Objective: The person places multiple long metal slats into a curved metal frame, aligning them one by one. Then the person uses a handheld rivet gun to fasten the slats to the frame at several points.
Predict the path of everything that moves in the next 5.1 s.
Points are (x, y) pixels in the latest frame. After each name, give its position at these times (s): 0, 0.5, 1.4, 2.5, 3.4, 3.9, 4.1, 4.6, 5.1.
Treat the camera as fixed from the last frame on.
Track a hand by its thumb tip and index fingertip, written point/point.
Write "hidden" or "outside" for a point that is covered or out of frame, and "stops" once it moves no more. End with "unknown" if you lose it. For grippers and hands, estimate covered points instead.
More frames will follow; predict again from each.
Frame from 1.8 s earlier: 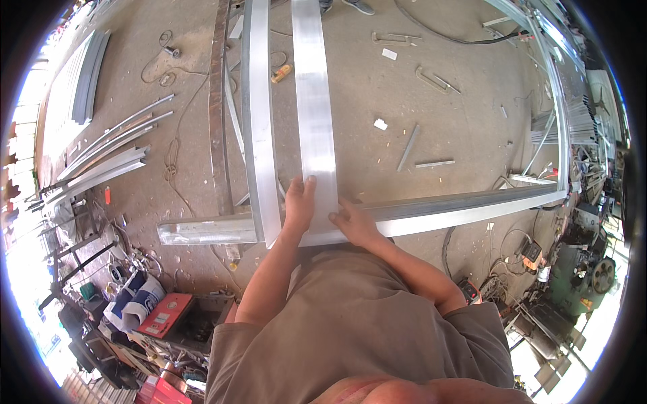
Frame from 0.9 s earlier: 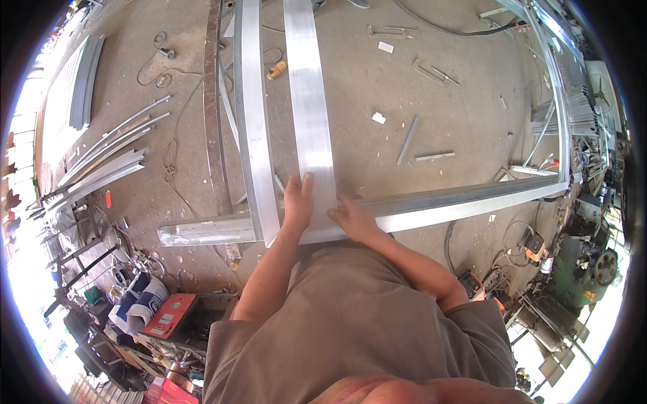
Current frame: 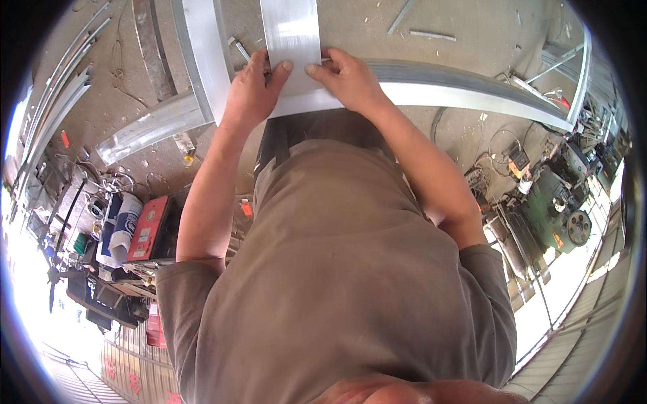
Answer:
long flat aluminium slat: (289, 15) (286, 31) (274, 18) (248, 9) (282, 51) (280, 77) (283, 76) (284, 48) (270, 17)
left hand: (288, 61)/(268, 58) (286, 55)/(264, 52) (277, 31)/(264, 51) (245, 48)/(249, 52) (262, 46)/(263, 60) (263, 39)/(264, 52) (265, 33)/(263, 38) (266, 32)/(265, 44) (270, 40)/(262, 41)
right hand: (307, 70)/(319, 60) (326, 102)/(334, 78) (318, 111)/(332, 84) (314, 107)/(327, 92) (299, 76)/(315, 82) (300, 65)/(316, 72) (299, 67)/(319, 74) (296, 72)/(307, 69) (300, 65)/(305, 65)

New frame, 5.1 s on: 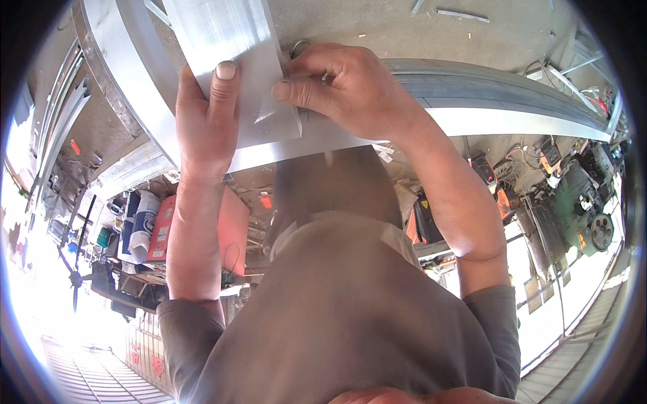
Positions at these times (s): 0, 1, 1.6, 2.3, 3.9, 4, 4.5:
long flat aluminium slat: (220, 22) (219, 18) (224, 11) (230, 5) hidden hidden hidden
left hand: (225, 60)/(224, 55) (226, 49)/(225, 51) (257, 54)/(237, 41) (246, 55)/(235, 43) unknown
right hand: (276, 96)/(289, 85) (275, 89)/(287, 84) (234, 105)/(235, 110) (235, 136)/(290, 120) (274, 82)/(295, 48) (274, 82)/(294, 51) (352, 77)/(365, 53)

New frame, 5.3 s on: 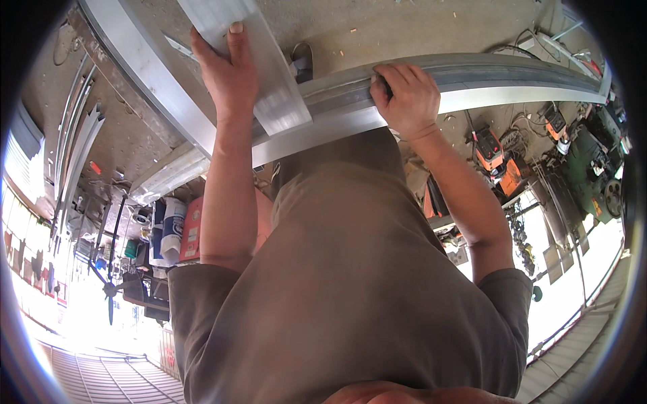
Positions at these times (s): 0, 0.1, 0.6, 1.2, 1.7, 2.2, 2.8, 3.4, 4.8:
long flat aluminium slat: (220, 15) (221, 15) (215, 1) hidden hidden hidden hidden hidden hidden
left hand: (242, 23)/(199, 26) (241, 22)/(200, 25) (247, 33)/(194, 37) (292, 84)/(252, 79) (515, 61)/(514, 40) (553, 83)/(552, 62) (578, 94)/(580, 75) (595, 99)/(594, 81) (594, 86)/(592, 82)
right hand: (378, 79)/(379, 70) (379, 79)/(379, 70) (377, 76)/(378, 71) (482, 134)/(484, 122) (502, 133)/(503, 126) (535, 132)/(530, 127) (587, 113)/(584, 107) (606, 95)/(604, 91) unknown

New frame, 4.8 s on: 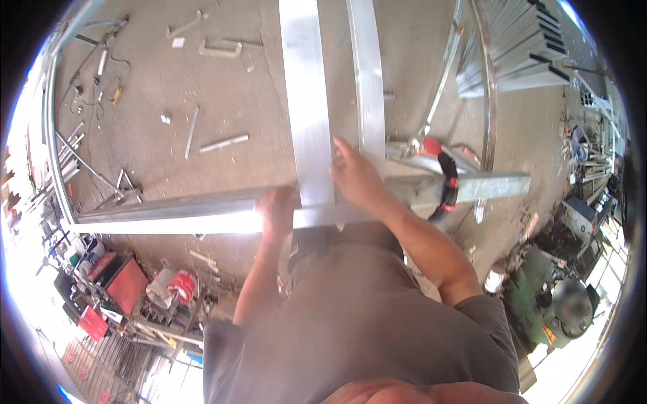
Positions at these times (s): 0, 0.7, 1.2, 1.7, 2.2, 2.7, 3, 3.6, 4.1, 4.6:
long flat aluminium slat: (304, 71) (305, 57) (306, 59) (308, 75) (310, 130) (309, 125) (305, 76) (302, 52) (301, 28) (301, 28)
left hand: (293, 199)/(289, 193) (297, 191)/(292, 185) (302, 195)/(297, 188) (303, 194)/(298, 189) (307, 197)/(298, 186) (306, 197)/(297, 188) (304, 199)/(296, 192) (305, 196)/(300, 185) (298, 194)/(283, 174) (295, 192)/(281, 175)
right hand: (332, 169)/(338, 139) (329, 169)/(336, 140) (329, 162)/(335, 133) (325, 161)/(337, 134) (324, 169)/(333, 144) (325, 170)/(331, 150) (324, 171)/(335, 152) (326, 184)/(335, 155) (433, 142)/(446, 124) (526, 60)/(562, 76)

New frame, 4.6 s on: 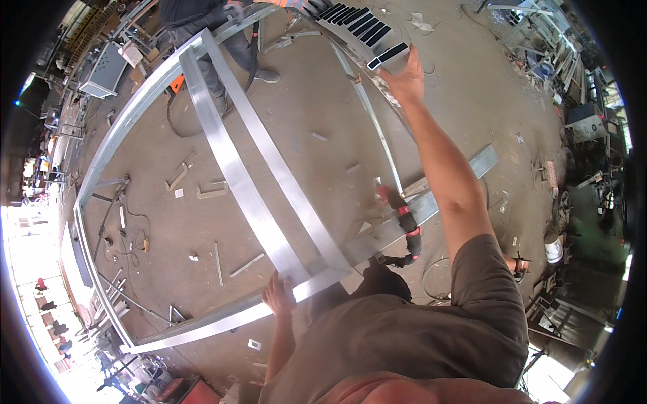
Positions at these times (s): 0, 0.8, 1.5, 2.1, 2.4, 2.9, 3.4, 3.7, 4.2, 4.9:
long flat aluminium slat: (396, 81) (404, 159) (411, 192) (489, 187) (337, 117) (145, 228) (196, 207) (210, 193) (215, 193) (218, 195)
left hand: (288, 281)/(274, 272) (334, 250)/(292, 182) (356, 290)/(355, 272) (340, 333)/(329, 304) (283, 329)/(260, 305) (195, 305)/(199, 300) (224, 292)/(230, 291) (233, 273)/(237, 274) (232, 265)/(235, 266) (234, 265)/(237, 265)
right hand: (376, 71)/(414, 44) (367, 227)/(338, 188) (414, 255)/(418, 231) (450, 278)/(451, 249) (265, 330)/(254, 298) (207, 308)/(215, 299) (241, 297)/(257, 287) (243, 282)/(258, 277) (246, 273)/(258, 271) (246, 274)/(258, 271)

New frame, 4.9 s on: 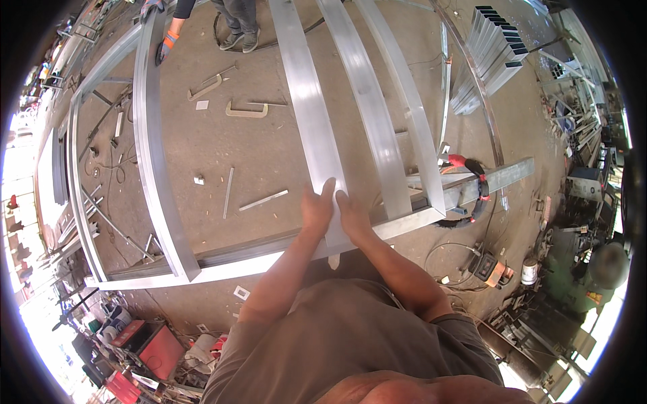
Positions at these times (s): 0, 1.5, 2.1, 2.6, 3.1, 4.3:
long flat aluminium slat: (308, 101) (335, 183) (335, 185) (338, 184) (308, 106) (300, 85)
long flat aluminium slat: (489, 84) hidden hidden hidden hidden (527, 111)
left hand: (331, 180)/(317, 184) (339, 174)/(332, 182) (337, 173)/(331, 178) (341, 174)/(331, 181) (335, 185)/(316, 177) (345, 207)/(309, 202)
right hand: (340, 194)/(342, 197) (359, 210)/(358, 204) (358, 207)/(357, 202) (360, 206)/(359, 204) (418, 179)/(418, 169) (532, 115)/(524, 112)

